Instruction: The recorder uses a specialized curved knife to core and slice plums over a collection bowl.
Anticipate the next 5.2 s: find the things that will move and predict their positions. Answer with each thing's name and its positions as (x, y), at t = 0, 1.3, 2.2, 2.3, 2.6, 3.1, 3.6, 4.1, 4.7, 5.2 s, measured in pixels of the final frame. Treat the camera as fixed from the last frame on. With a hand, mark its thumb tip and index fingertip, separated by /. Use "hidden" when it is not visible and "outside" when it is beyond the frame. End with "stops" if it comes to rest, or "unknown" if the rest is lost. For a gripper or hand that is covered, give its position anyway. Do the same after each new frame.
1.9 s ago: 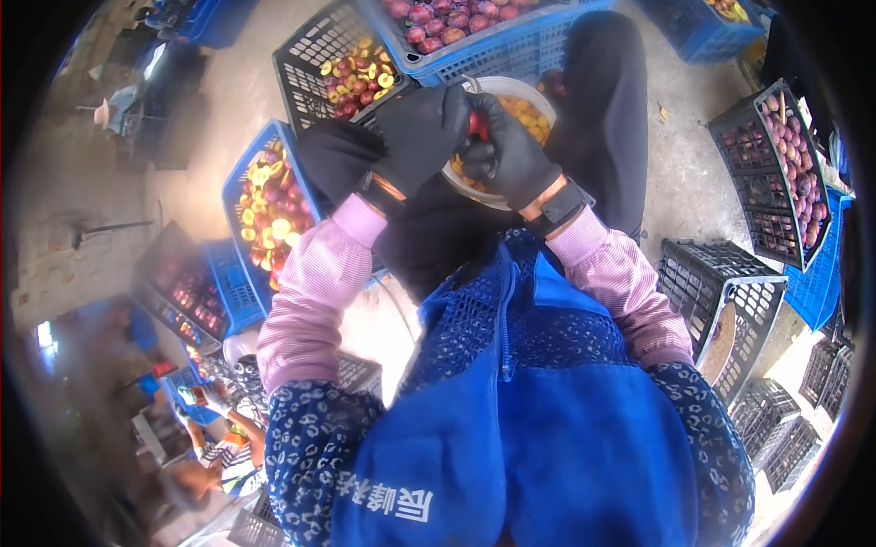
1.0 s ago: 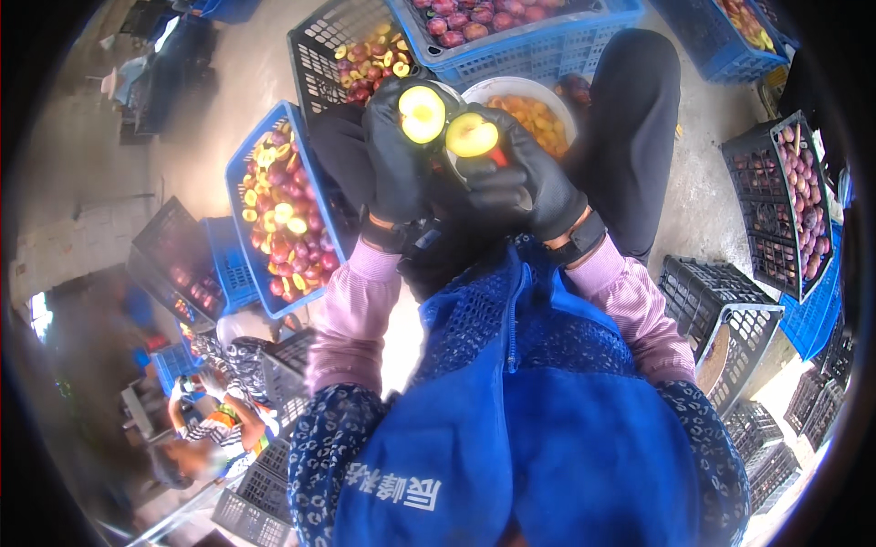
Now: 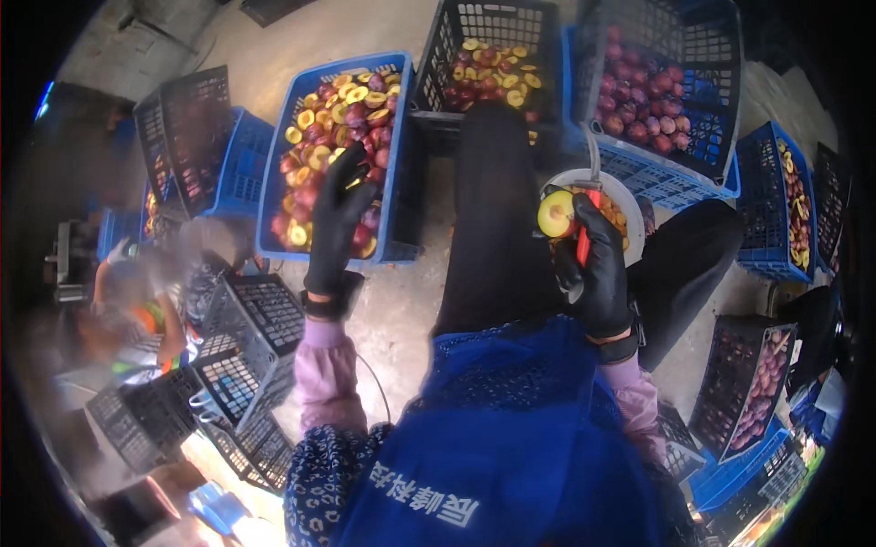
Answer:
curved knife with red handle: (593, 200) (633, 234) (685, 244) (687, 244) (683, 247) (666, 256) (672, 272) (676, 270) (670, 274) (668, 275)
red plum: hidden hidden (670, 127) (671, 138) (656, 190) (674, 212) (681, 233) (684, 240) (696, 243) (680, 236)
left hand: (386, 185)/(364, 144) (626, 77)/(634, 69) (676, 117)/(679, 116) (674, 133)/(678, 128) (653, 165)/(665, 165) (671, 197)/(685, 187) (683, 219)/(689, 222) (693, 250)/(693, 222) (705, 253)/(705, 220) (693, 262)/(693, 215)
right hand: (587, 216)/(569, 203) (639, 251)/(617, 245) (694, 253)/(663, 244) (697, 252)/(665, 246) (693, 259)/(656, 257) (669, 269)/(639, 278) (667, 280)/(655, 281) (670, 285)/(651, 289) (666, 282)/(653, 289) (660, 283)/(647, 289)

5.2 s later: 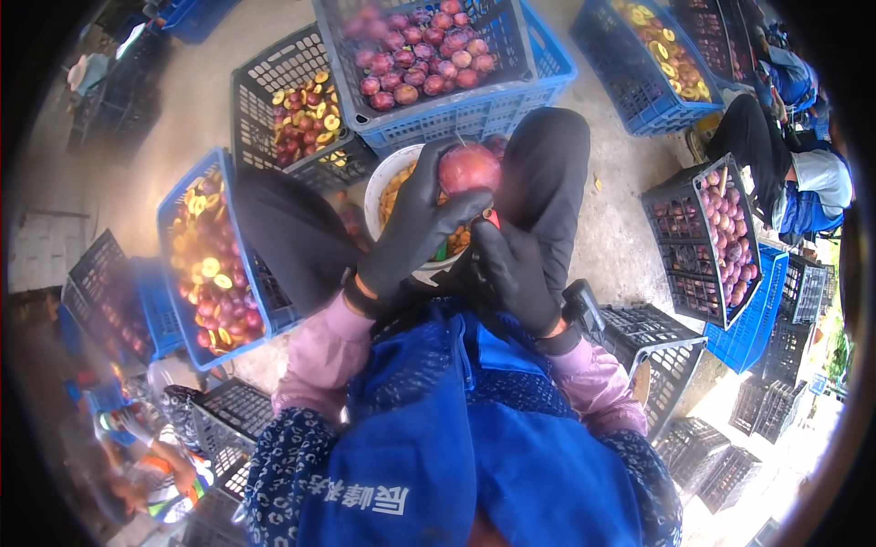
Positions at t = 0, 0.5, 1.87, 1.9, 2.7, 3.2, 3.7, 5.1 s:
curved knife with red handle: (490, 213) (499, 218) (484, 226) (485, 225) (502, 226) (452, 182) (461, 140) (240, 260)
red plum: (468, 171) (478, 175) (467, 180) (466, 178) (411, 163) (452, 197) (434, 165) (279, 332)
left hand: (496, 187)/(477, 140) (505, 192)/(481, 144) (491, 195)/(473, 143) (491, 194)/(472, 143) (388, 139)/(415, 135) (431, 162)/(452, 156) (408, 140)/(427, 139) (292, 322)/(268, 320)
right hand: (480, 228)/(478, 239) (479, 232)/(480, 240) (463, 234)/(464, 244) (465, 232)/(467, 240) (477, 250)/(485, 243) (439, 208)/(463, 154) (419, 167)/(445, 136) (242, 266)/(247, 279)

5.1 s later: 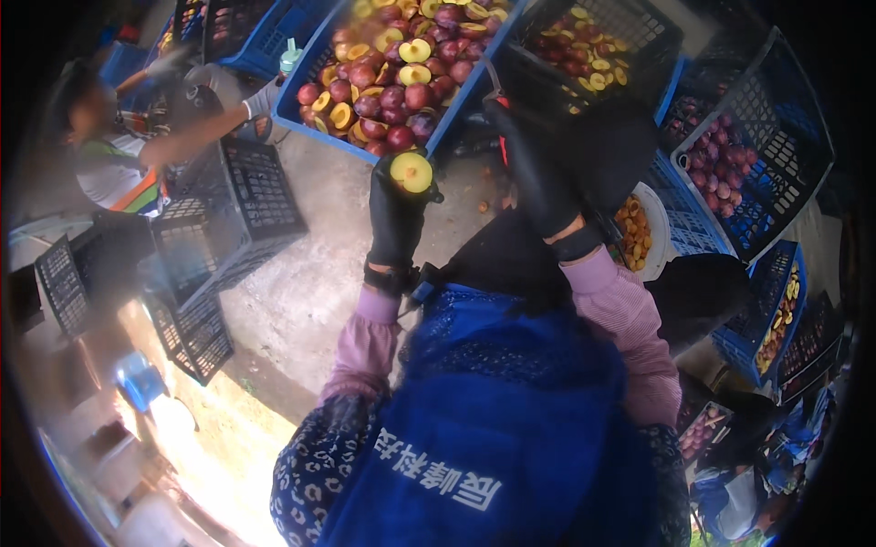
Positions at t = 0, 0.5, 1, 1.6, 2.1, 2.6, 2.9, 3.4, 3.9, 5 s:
curved knife with red handle: (500, 96) (673, 263) (671, 272) (675, 275) (710, 282) (694, 293) (689, 291) (664, 294) (678, 310) (654, 313)
red plum: (411, 172) outside hidden hidden hidden hidden hidden hidden hidden hidden
purple plum: hidden hidden hidden hidden (718, 225) (689, 260) (681, 265) (669, 279) (648, 237) (686, 292)
left hand: (433, 178)/(415, 152) (537, 5)/outside (743, 153)/(741, 150) (736, 163)/(735, 160) (721, 222)/(730, 213) (705, 242)/(707, 250) (702, 245)/(704, 251) (692, 271)/(686, 281) (661, 221)/(659, 220) (700, 256)/(698, 277)
right hand: (502, 105)/(476, 112) (673, 280)/(641, 262) (674, 280)/(653, 262) (678, 288)/(663, 270) (715, 293)/(688, 279) (697, 300)/(668, 292) (688, 303)/(656, 301) (667, 303)/(645, 300) (680, 322)/(649, 324) (649, 315)/(638, 309)

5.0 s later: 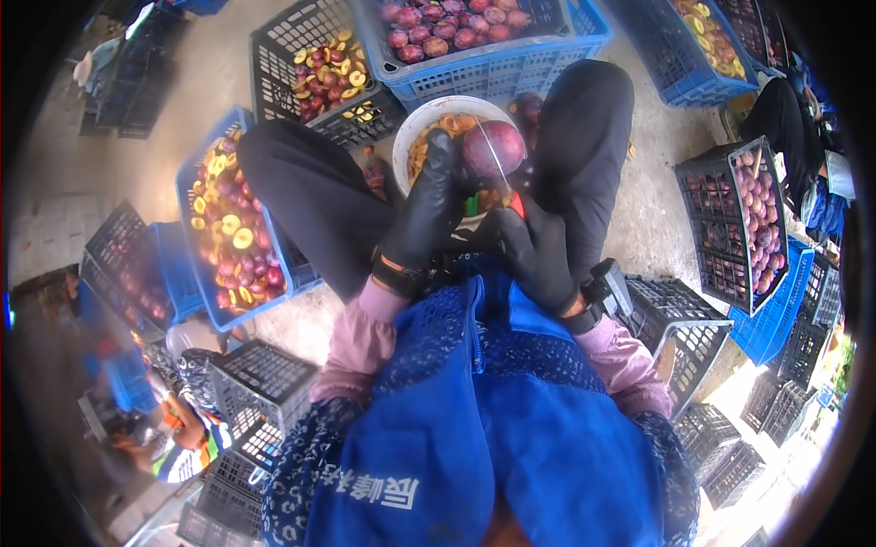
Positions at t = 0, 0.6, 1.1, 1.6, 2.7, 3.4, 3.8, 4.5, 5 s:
curved knife with red handle: (511, 194) (511, 188) (509, 178) (516, 178) (513, 187) (509, 196) (508, 199) (497, 195) (550, 162)
purple plum: (493, 149) (484, 142) (485, 141) (492, 143) (481, 148) (477, 154) (482, 157) (476, 155) (472, 159)
left hand: (440, 119)/(500, 120) (449, 117)/(495, 114) (483, 127)/(499, 113) (506, 144)/(504, 113) (511, 157)/(494, 116) (505, 170)/(487, 120) (511, 171)/(490, 122) (495, 158)/(489, 125) (454, 142)/(476, 123)
right hand: (498, 205)/(499, 206) (508, 203)/(496, 201) (504, 196)/(501, 201) (506, 193)/(507, 192) (497, 211)/(505, 206) (499, 207)/(499, 214) (493, 211)/(500, 213) (486, 210)/(490, 229) (521, 191)/(533, 173)

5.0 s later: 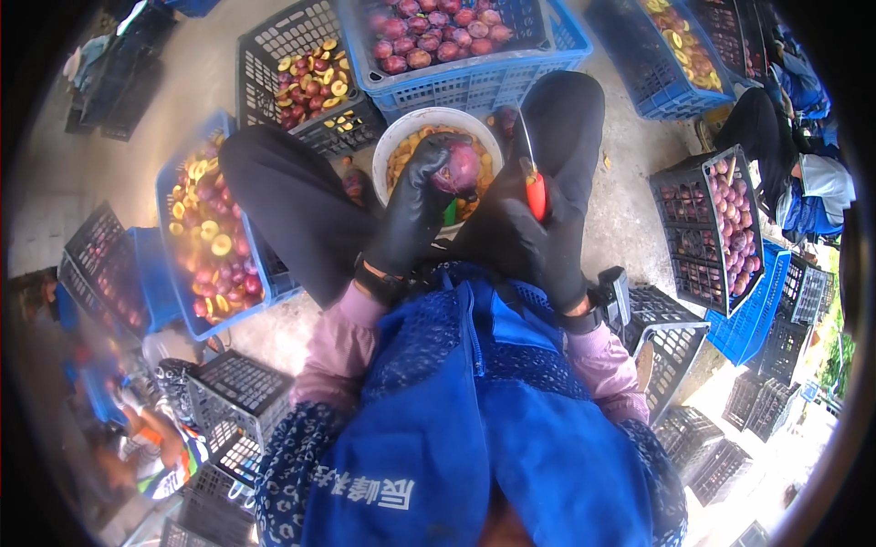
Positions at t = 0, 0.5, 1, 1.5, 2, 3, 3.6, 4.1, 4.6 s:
curved knife with red handle: (532, 171) (476, 146) (477, 121) (458, 106) (362, 125) (395, 178) (453, 186) (458, 182) (458, 167)
purple plum: (457, 167) (472, 173) (460, 148) (420, 139) (334, 203) (248, 179) hidden hidden hidden
plum half: hidden hidden hidden (469, 122) (345, 160) hidden hidden hidden hidden
left hand: (440, 149)/(461, 132) (454, 142)/(474, 137) (444, 118)/(464, 121) (394, 109)/(412, 113) (328, 187)/(329, 165) (256, 170)/(246, 155) (440, 19)/(437, 7) (442, 33)/(440, 22) (395, 34)/(403, 22)
right hand: (504, 199)/(515, 182) (458, 190)/(483, 134) (439, 159)/(470, 116) (438, 115)/(425, 126) (375, 133)/(343, 141) (391, 188)/(382, 198) (456, 196)/(443, 199) (474, 190)/(457, 197) (468, 170)/(443, 194)

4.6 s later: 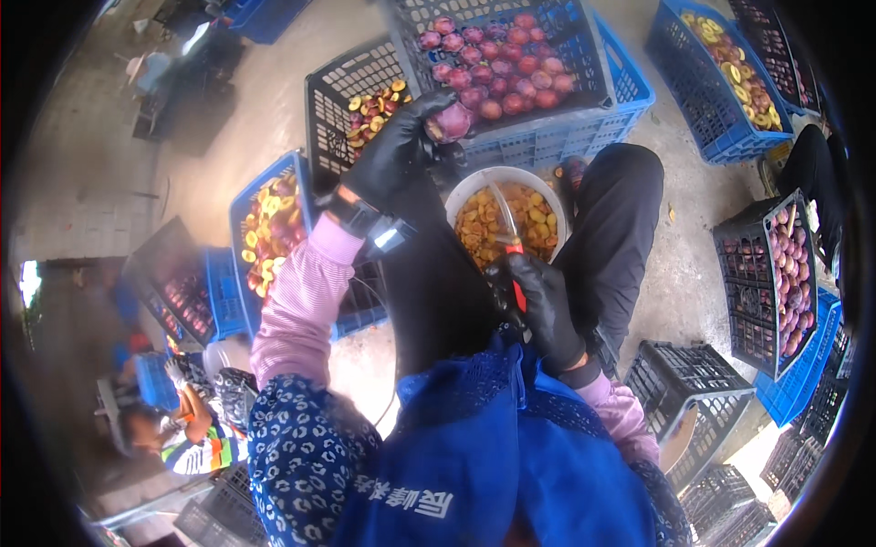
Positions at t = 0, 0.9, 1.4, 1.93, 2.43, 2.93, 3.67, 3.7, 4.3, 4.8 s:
curved knife with red handle: (513, 243) (489, 255) (506, 254) (514, 236) (513, 265) (516, 276) (526, 275) (528, 275) (542, 268) (540, 266)
purple-red plum: (449, 120) (465, 234) (488, 243) (497, 233) (483, 242) (489, 242) (502, 240) (503, 239) (522, 236) (517, 230)
left hand: (450, 101)/(458, 83) (451, 212)/(473, 207) (474, 222)/(495, 220) (488, 217)/(501, 222) (468, 218)/(491, 212) (471, 217)/(494, 207) (495, 232)/(526, 219) (499, 234)/(524, 218) (520, 231)/(536, 208) (518, 233)/(533, 211)
right hand: (522, 249)/(499, 268) (505, 260)/(481, 281) (496, 267)/(495, 264) (498, 257)/(504, 251) (524, 271)/(510, 287) (515, 292)/(511, 308) (518, 288)/(523, 282) (519, 289)/(524, 283) (534, 281)/(542, 270) (531, 280)/(538, 269)

